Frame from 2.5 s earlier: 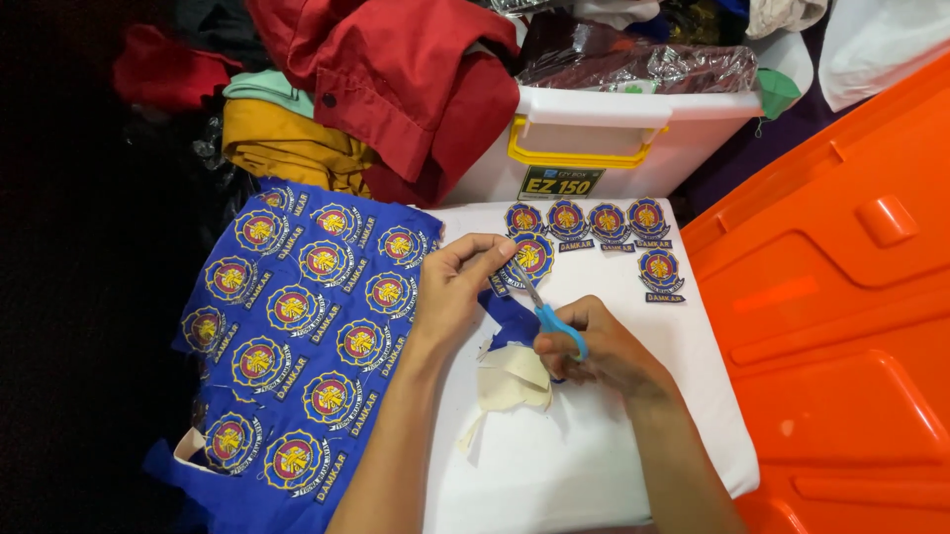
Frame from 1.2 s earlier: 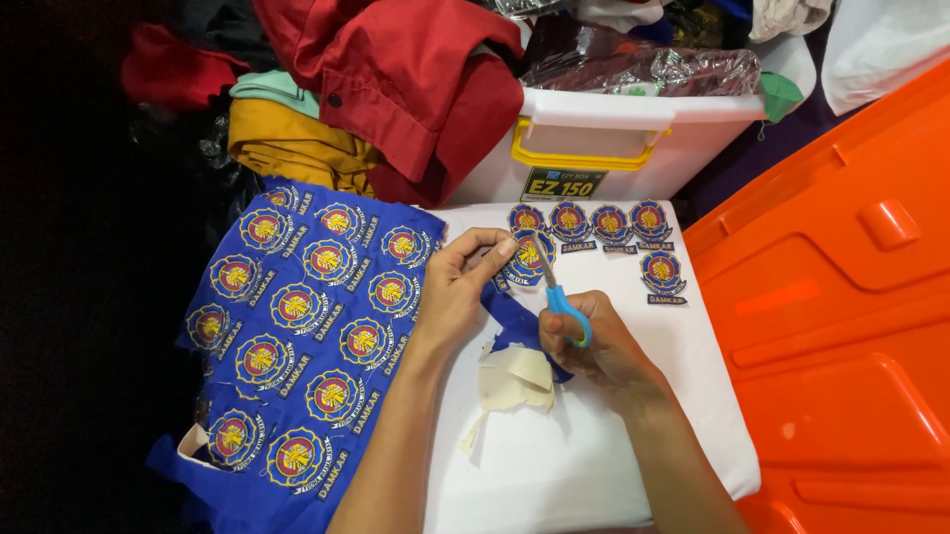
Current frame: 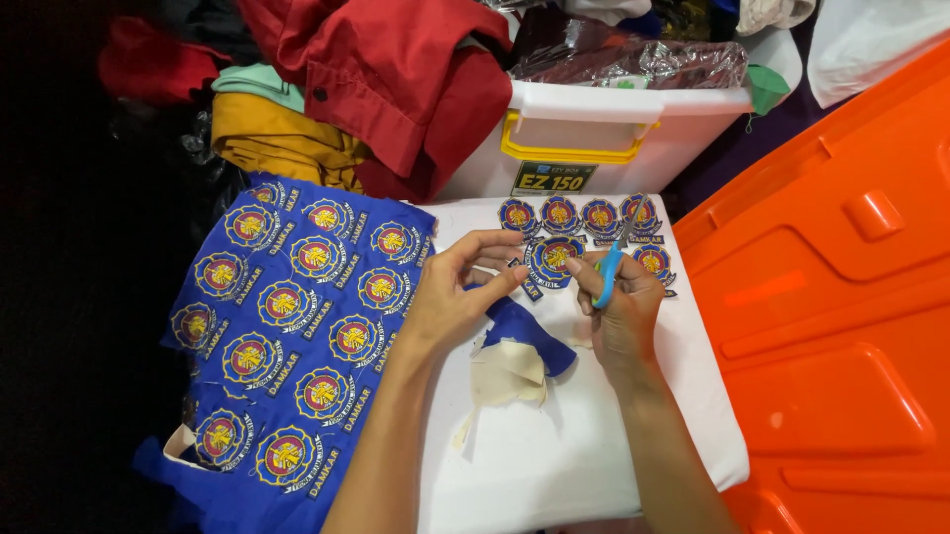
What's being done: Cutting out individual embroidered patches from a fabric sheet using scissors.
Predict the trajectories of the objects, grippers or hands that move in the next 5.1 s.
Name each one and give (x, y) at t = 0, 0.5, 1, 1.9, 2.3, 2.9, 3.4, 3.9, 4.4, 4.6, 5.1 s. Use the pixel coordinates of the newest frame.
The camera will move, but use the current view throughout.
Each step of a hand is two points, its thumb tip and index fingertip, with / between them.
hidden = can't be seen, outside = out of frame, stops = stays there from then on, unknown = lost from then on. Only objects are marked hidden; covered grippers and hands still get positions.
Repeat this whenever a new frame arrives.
blue-handled scissors: (612, 263) (562, 283) (546, 290) (547, 286) (554, 288) (540, 290) (539, 291) (593, 269) stops
embroidered DAMKAR patch: (549, 263) (514, 235) (510, 237) (507, 244) (510, 244) (509, 253) (509, 252) (521, 263) (535, 266) (539, 267) (540, 271)
left hand: (526, 274)/(520, 239) (503, 251)/(490, 214) (510, 257)/(497, 218) (520, 265)/(508, 218) (526, 266)/(513, 217) (516, 248)/(509, 220) (512, 247)/(503, 221) (525, 258)/(510, 225) (534, 255)/(533, 236) (536, 258)/(538, 241) (532, 258)/(536, 248)
right hand: (568, 257)/(582, 267) (544, 300)/(544, 326) (550, 307)/(541, 347) (568, 302)/(540, 350) (589, 303)/(548, 354) (554, 312)/(534, 349) (537, 313)/(540, 346) (548, 271)/(558, 282) (548, 276)/(577, 299) stops

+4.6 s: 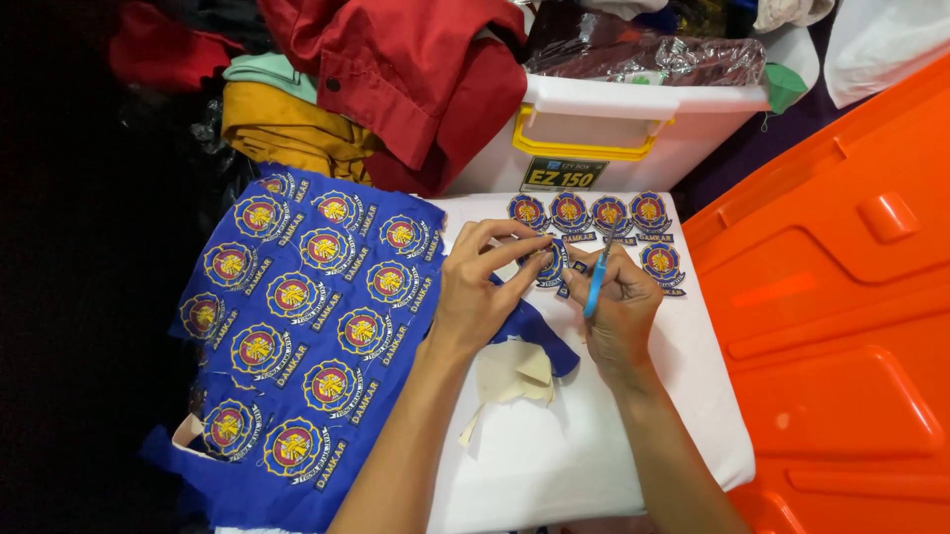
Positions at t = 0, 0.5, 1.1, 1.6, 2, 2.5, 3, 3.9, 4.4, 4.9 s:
blue-handled scissors: (601, 266) (604, 265) (595, 262) (549, 294) (609, 266) (595, 273) (599, 268) (550, 298) stops
embroidered DAMKAR patch: (549, 263) (551, 267) (534, 256) (532, 238) (554, 258) (555, 262) (553, 263) (538, 245) stops
left hand: (548, 254)/(550, 236) (544, 254)/(548, 243) (518, 241)/(526, 242) (504, 227)/(512, 226) (538, 245)/(541, 239) (544, 261)/(536, 245) (532, 261)/(534, 253) (516, 244)/(514, 235) stops
right hand: (559, 270)/(592, 297) (560, 269)/(587, 293) (546, 273)/(574, 299) (537, 312)/(545, 347) (560, 266)/(588, 271) (555, 272)/(593, 293) (566, 268)/(601, 292) (537, 320)/(554, 350) stops

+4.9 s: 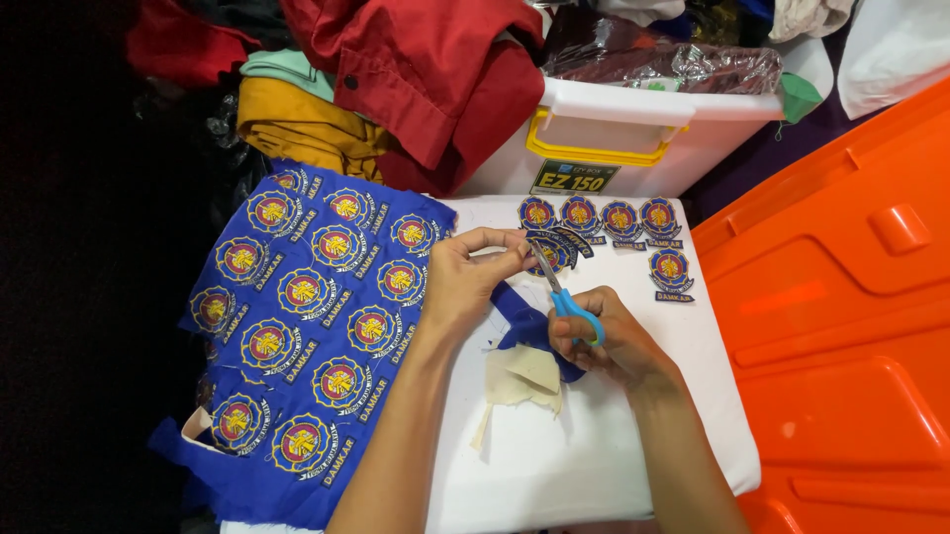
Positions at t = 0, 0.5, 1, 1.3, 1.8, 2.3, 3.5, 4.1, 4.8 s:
blue-handled scissors: (561, 298) (560, 297) (640, 265) (648, 262) (650, 263) (630, 267) (595, 278) stops
embroidered DAMKAR patch: (554, 248) (554, 246) (559, 261) (584, 261) (583, 260) (562, 241) (575, 260) (573, 260) (566, 259)
left hand: (530, 251)/(526, 241) (527, 249)/(525, 240) (536, 261)/(533, 250) (534, 271)/(539, 267) (551, 276)/(540, 246) (536, 259)/(533, 224) (551, 255)/(549, 238) (547, 259)/(544, 246) (538, 262)/(536, 249)
right hand: (546, 321)/(562, 349) (546, 321)/(566, 349) (591, 269)/(603, 284) (602, 259)/(631, 285) (604, 258)/(629, 282) (592, 282)/(593, 304) (571, 273)/(603, 304) (569, 272)/(601, 304) (549, 288)/(583, 308)

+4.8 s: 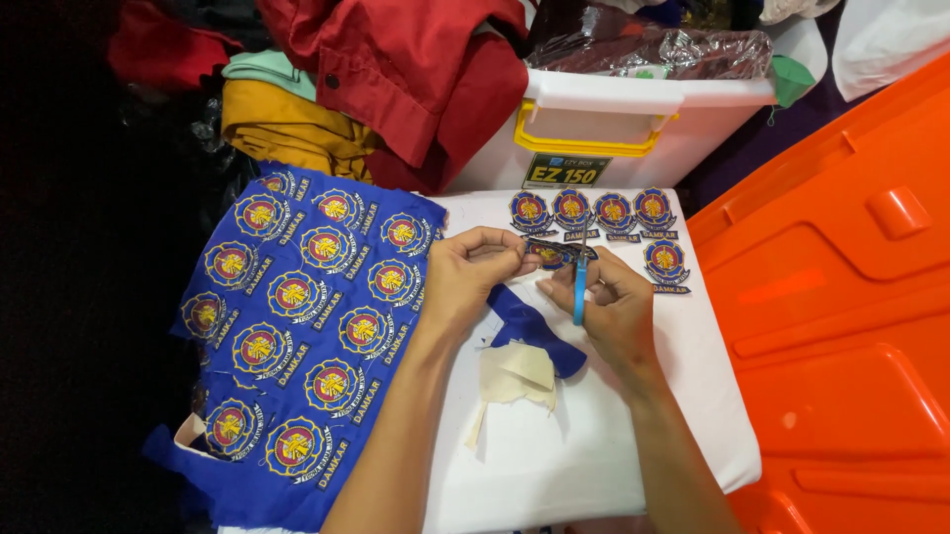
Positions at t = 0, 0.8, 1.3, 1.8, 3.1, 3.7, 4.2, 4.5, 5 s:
blue-handled scissors: (580, 273) (560, 301) (561, 299) (559, 299) (650, 253) (620, 255) (586, 277) (567, 288) (565, 287)
embroidered DAMKAR patch: (557, 254) (551, 256) (553, 256) (552, 258) (579, 257) (544, 236) (523, 221) (521, 222) (527, 231)
left hand: (529, 258)/(527, 244) (523, 257)/(519, 244) (522, 262)/(520, 246) (520, 264)/(519, 251) (546, 309)/(533, 288) (524, 257)/(520, 229) (516, 248)/(508, 220) (515, 243)/(513, 218) (518, 251)/(521, 231)
right hand: (540, 284)/(575, 303) (543, 337)/(569, 351) (544, 334)/(572, 347) (543, 336)/(573, 347) (605, 253)/(631, 269) (564, 274)/(594, 279) (547, 310)/(576, 308) (540, 322)/(562, 330) (564, 311)/(561, 338)

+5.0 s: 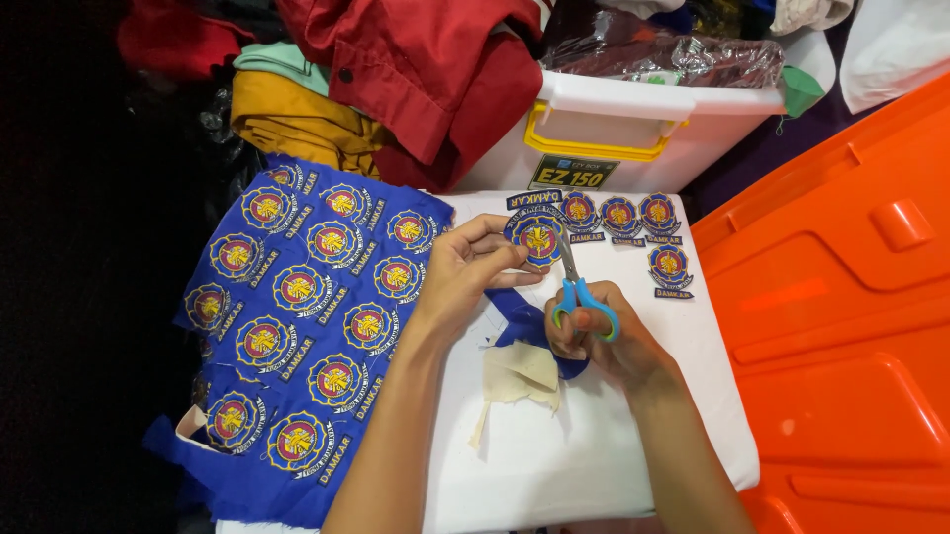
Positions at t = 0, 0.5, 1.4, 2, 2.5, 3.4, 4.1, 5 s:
blue-handled scissors: (573, 288) (564, 294) (564, 294) (561, 295) (560, 293) (622, 262) (609, 267) (587, 294)
embroidered DAMKAR patch: (536, 231) (524, 236) (524, 240) (524, 245) (525, 244) (555, 260) (549, 251) (535, 252)
left hand: (527, 251)/(530, 231) (540, 246)/(535, 230) (533, 248)/(529, 233) (538, 248)/(535, 233) (530, 246)/(528, 233) (556, 261)/(525, 255) (558, 258)/(557, 250) (538, 257)/(534, 246)
right hand: (572, 312)/(567, 338) (565, 320)/(558, 347) (569, 321)/(559, 348) (562, 327)/(555, 343) (554, 321)/(562, 342) (577, 264)/(592, 272) (565, 269)/(595, 290) (558, 330)/(572, 334)

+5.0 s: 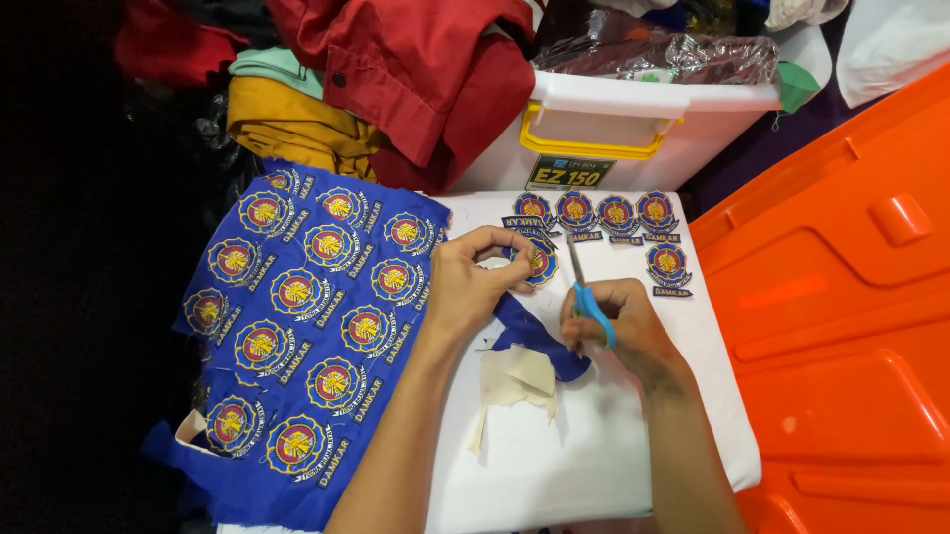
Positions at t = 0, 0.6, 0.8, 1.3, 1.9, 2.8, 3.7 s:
blue-handled scissors: (583, 294) (563, 300) (563, 300) (562, 298) (564, 298) (647, 253) (566, 294)
embroidered DAMKAR patch: (531, 252) (525, 250) (524, 250) (522, 247) (519, 244) (585, 252) (521, 248)
left hand: (534, 257)/(530, 246) (524, 253)/(521, 243) (527, 254)/(522, 244) (531, 256)/(524, 247) (522, 255)/(519, 254) (546, 318)/(544, 303) (520, 238)/(516, 213)
right hand: (555, 330)/(570, 334) (547, 335)/(570, 353) (545, 333)/(570, 352) (547, 330)/(570, 347) (543, 332)/(577, 351) (599, 254)/(627, 281) (549, 321)/(565, 342)

